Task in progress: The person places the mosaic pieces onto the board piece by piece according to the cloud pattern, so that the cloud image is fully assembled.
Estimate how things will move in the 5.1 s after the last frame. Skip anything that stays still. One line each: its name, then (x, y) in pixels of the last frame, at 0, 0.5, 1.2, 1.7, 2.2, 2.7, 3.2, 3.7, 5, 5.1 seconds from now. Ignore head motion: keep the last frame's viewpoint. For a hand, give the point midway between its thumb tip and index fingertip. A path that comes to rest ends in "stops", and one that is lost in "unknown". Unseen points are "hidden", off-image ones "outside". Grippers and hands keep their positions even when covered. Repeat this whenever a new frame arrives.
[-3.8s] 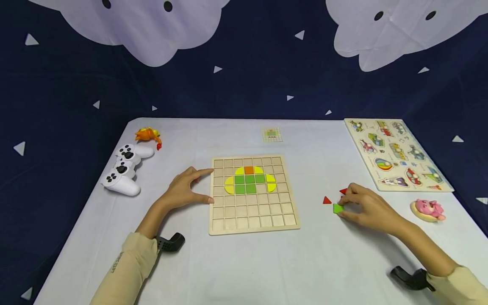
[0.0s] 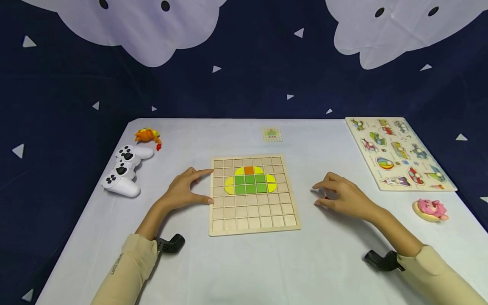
red triangle mosaic tile: hidden (327, 200) (318, 199) (284, 194) (261, 195) (242, 199) (240, 201) stops
right hand: (316, 197) (329, 203) (319, 200) (283, 198) (262, 198) (242, 201) (240, 204) (240, 203) (311, 193) (317, 193)

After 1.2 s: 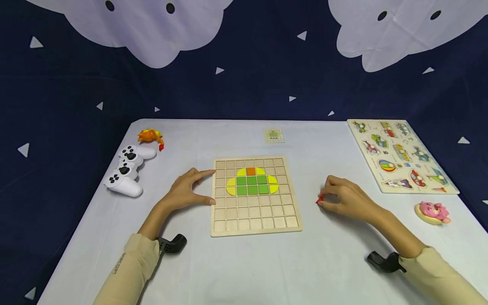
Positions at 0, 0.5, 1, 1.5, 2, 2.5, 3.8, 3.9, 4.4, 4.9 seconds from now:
red triangle mosaic tile: (319, 200) (285, 195) (263, 196) (244, 199) (242, 202) stops
right hand: (321, 202) (285, 199) (263, 199) (244, 202) (242, 204) (242, 204) (313, 194) (319, 194) (340, 192) (351, 195)

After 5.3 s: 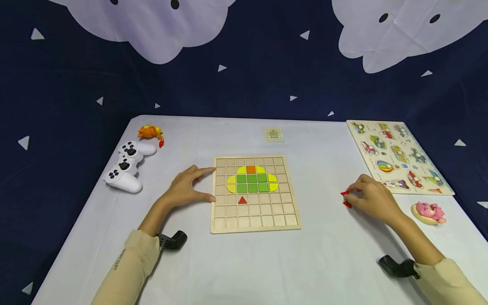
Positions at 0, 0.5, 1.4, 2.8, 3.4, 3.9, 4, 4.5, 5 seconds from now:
red triangle mosaic tile: (345, 193) (325, 188) (274, 193) (254, 200) stops
red triangle mosaic tile: (347, 204) (347, 204) (347, 204) (347, 204) (347, 204) (347, 204) (347, 204) (347, 203) (332, 201)
right hand: (348, 195) (329, 190) (275, 197) (256, 201) (303, 199) (336, 203) (339, 204) (350, 205) (334, 203)

